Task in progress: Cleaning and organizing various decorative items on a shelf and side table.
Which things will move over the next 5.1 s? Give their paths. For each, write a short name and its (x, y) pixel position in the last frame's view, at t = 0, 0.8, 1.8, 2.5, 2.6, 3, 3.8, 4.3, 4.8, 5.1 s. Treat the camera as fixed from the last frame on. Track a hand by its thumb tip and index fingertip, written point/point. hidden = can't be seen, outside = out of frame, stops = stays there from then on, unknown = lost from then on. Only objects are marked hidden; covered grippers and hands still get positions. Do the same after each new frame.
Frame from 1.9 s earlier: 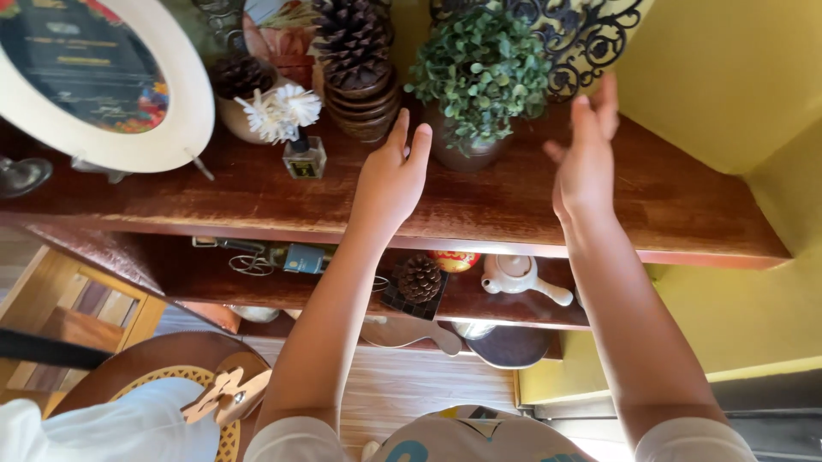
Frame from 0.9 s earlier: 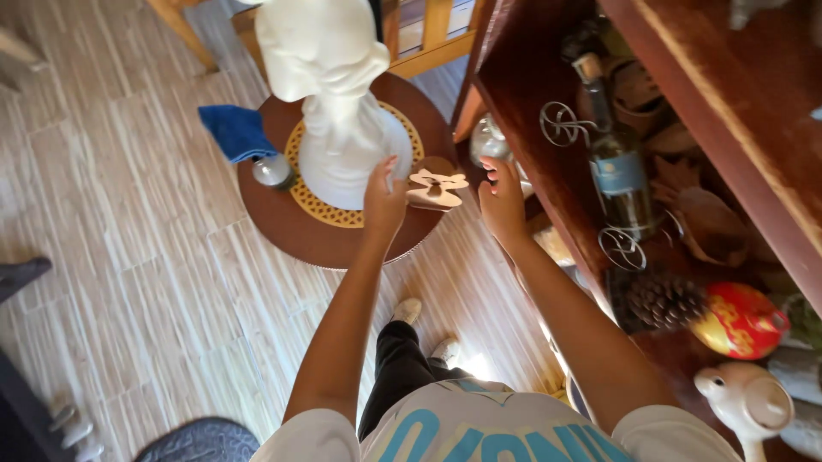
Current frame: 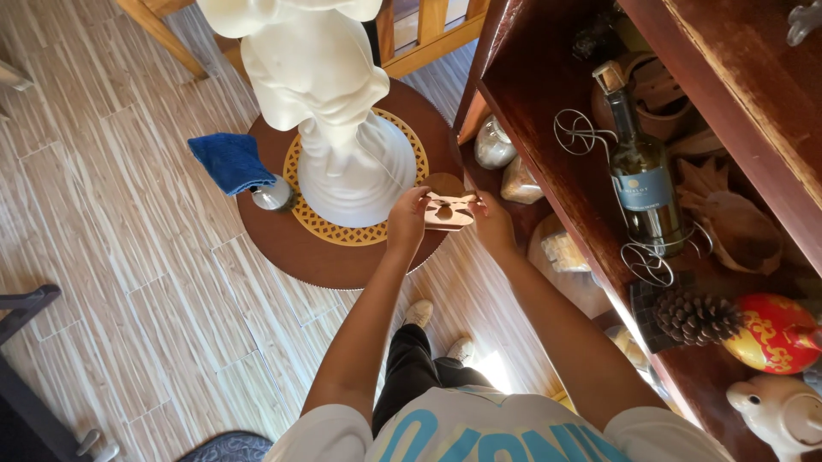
wooden reindeer figure with bell: (448, 209) (704, 304) outside outside outside outside outside stops
left hand: (428, 198)/(425, 187) outside outside outside outside outside outside outside outside outside
right hand: (470, 204)/(474, 193) (697, 338)/(698, 314) outside outside outside outside outside outside outside outside

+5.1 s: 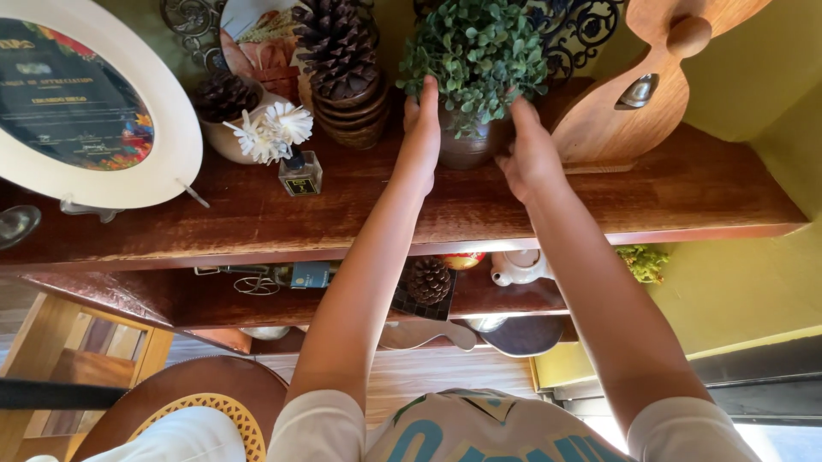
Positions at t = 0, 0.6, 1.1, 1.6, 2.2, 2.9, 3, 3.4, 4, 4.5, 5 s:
leafy green plant in brown pot: (471, 80) (531, 97) (746, 155) (794, 132) (771, 114) (750, 98) (746, 96) (748, 97) (733, 113) (733, 113) hidden
left hand: (429, 80)/(425, 83) (484, 126)/(459, 100) (695, 174)/(663, 143) (753, 130)/(725, 108) (738, 116)/(702, 98) (724, 101)/(676, 92) (723, 101)/(672, 92) (725, 100)/(680, 91) (663, 149)/(649, 136) (490, 265)/(508, 245) (389, 299)/(381, 290)
right hand: (520, 90)/(513, 92) (601, 119)/(580, 95) outside/(792, 178) outside outside/(814, 134) outside/(805, 111) outside/(802, 109) outside/(796, 116) (748, 217)/(808, 189) (508, 284)/(507, 275) (453, 295)/(459, 284)

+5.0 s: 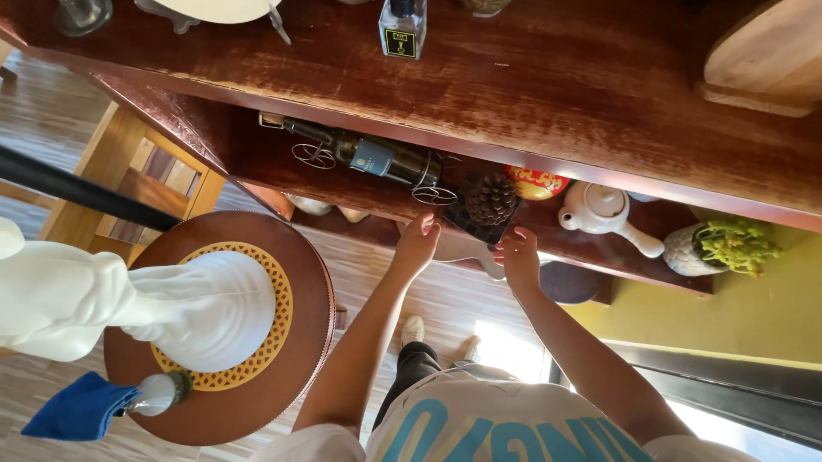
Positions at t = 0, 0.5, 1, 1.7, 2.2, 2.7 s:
pine cone on black tiled base: (487, 204) (486, 206) (483, 213) (474, 240) (467, 271) (484, 262)
left hand: (438, 225)/(431, 214) (444, 221)/(439, 212) (448, 225)/(447, 219) (436, 262)/(436, 255) (425, 310)/(422, 286) (432, 345)/(405, 266)
right hand: (506, 239)/(515, 229) (497, 239)/(510, 228) (495, 247)/(502, 230) (498, 275)/(505, 253) (504, 312)/(508, 279) (552, 314)/(546, 272)

